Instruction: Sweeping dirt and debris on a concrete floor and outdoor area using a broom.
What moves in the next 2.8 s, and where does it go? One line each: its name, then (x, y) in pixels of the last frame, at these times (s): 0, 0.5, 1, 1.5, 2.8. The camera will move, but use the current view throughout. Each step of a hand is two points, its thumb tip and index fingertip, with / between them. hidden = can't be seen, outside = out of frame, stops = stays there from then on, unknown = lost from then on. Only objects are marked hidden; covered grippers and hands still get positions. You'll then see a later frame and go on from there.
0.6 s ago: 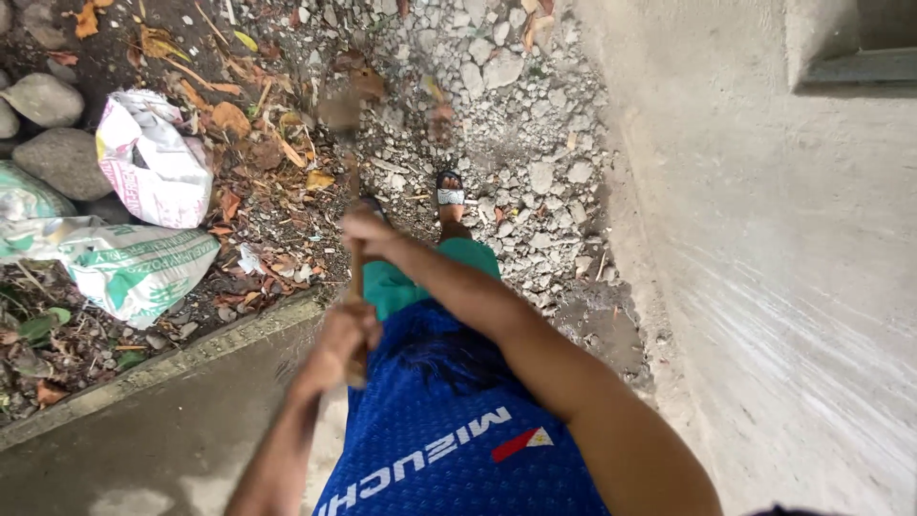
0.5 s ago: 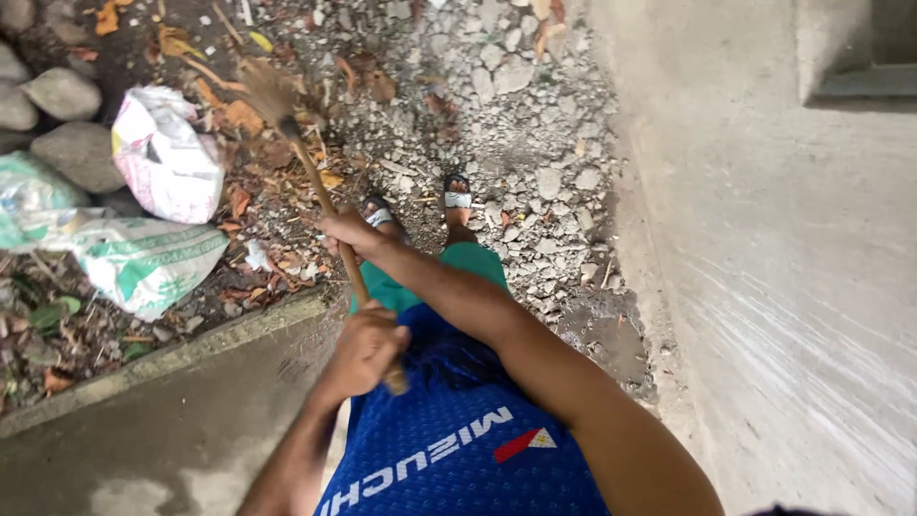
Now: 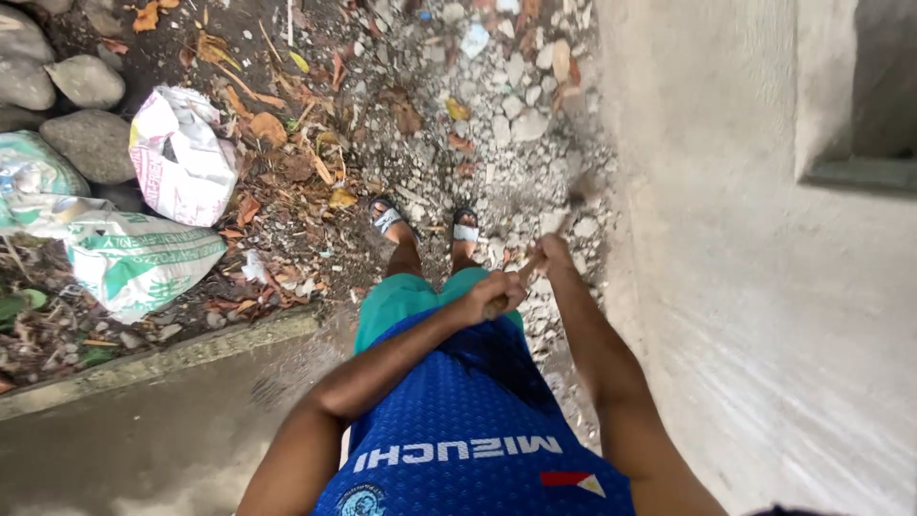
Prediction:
wooden-handled broom: (563, 224) (298, 163) (462, 160) (251, 161) (310, 121)
left hand: (514, 276)/(505, 307) (302, 281)/(314, 297) (407, 255)/(403, 273) (295, 279)/(290, 298) (402, 249)/(391, 270)
right hand: (535, 237)/(531, 237) (306, 201)/(304, 205) (478, 185)/(475, 187) (300, 202)/(308, 200) (363, 171)/(358, 172)

